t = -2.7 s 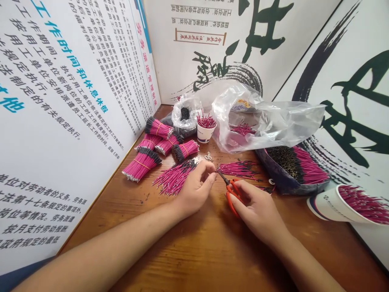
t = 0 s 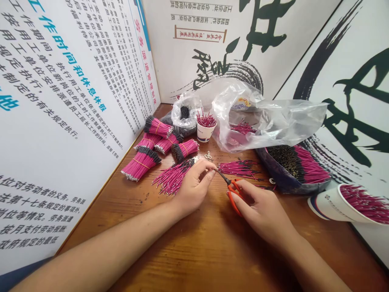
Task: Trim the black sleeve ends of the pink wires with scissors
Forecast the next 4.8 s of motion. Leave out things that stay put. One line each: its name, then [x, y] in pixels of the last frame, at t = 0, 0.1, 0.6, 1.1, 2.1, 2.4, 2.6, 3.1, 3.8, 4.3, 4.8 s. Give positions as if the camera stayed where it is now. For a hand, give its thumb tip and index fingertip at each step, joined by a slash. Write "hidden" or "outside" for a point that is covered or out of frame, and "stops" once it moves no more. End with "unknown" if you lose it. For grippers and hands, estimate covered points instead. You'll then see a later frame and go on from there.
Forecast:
orange-handled scissors: [231, 186] [231, 186] [234, 183] [233, 184] [236, 183] [245, 175] [248, 174] [245, 176] [238, 177] [239, 177] [231, 184]
left hand: [214, 171]/[216, 174] [214, 171]/[217, 174] [214, 170]/[217, 174] [214, 170]/[218, 175] [214, 170]/[219, 176] [223, 188]/[224, 191] [212, 181]/[215, 180] [216, 192]/[215, 188] [222, 200]/[221, 200] [223, 198]/[226, 196] [224, 194]/[225, 195]
right hand: [229, 194]/[231, 198] [230, 194]/[232, 199] [234, 190]/[236, 195] [232, 192]/[234, 196] [235, 189]/[238, 194] [243, 181]/[245, 185] [245, 179]/[246, 182] [249, 183]/[244, 177] [244, 183]/[237, 178] [240, 184]/[237, 181] [229, 190]/[228, 188]

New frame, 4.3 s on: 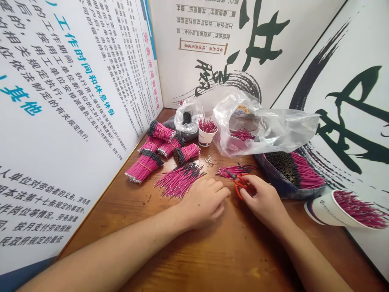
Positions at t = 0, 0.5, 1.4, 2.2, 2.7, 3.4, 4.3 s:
orange-handled scissors: [238, 181] [231, 188] [231, 187] [231, 190] [231, 194] stops
left hand: [223, 201]/[226, 200] [225, 197]/[225, 198] [223, 204]/[223, 201] [216, 178]/[216, 180] [215, 175]/[215, 178] stops
right hand: [240, 188]/[237, 185] [230, 194]/[228, 191] [232, 195]/[231, 195] [232, 197]/[230, 199] [228, 197]/[231, 202] [228, 198]/[230, 205] [228, 198]/[230, 201]

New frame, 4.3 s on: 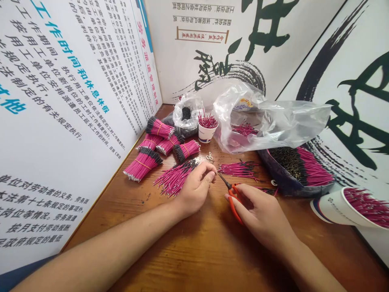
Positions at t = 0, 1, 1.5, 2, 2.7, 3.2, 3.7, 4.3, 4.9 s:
orange-handled scissors: [232, 191] [232, 190] [246, 179] [250, 174] [251, 172] [245, 175] [245, 177] stops
left hand: [215, 172]/[216, 177] [214, 172]/[216, 178] [221, 186]/[225, 189] [217, 192]/[219, 194] [213, 187]/[216, 190] [218, 191]/[218, 194] [227, 203]/[228, 203] [225, 204]/[237, 191] [225, 203]/[235, 191]
right hand: [229, 196]/[231, 200] [229, 196]/[232, 199] [242, 183]/[244, 187] [250, 179]/[247, 176] [250, 178]/[247, 171] [248, 179]/[244, 172] [249, 181]/[243, 175] [247, 182]/[242, 176] [251, 183]/[245, 177]

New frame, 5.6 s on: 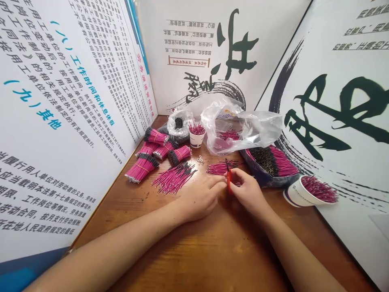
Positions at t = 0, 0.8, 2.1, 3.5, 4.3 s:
orange-handled scissors: [229, 176] [222, 182] [223, 186] stops
left hand: [217, 195]/[228, 187] [214, 175]/[213, 181] [210, 171]/[211, 175] stops
right hand: [225, 180]/[225, 179] [215, 183]/[217, 187] [218, 189]/[229, 197] stops

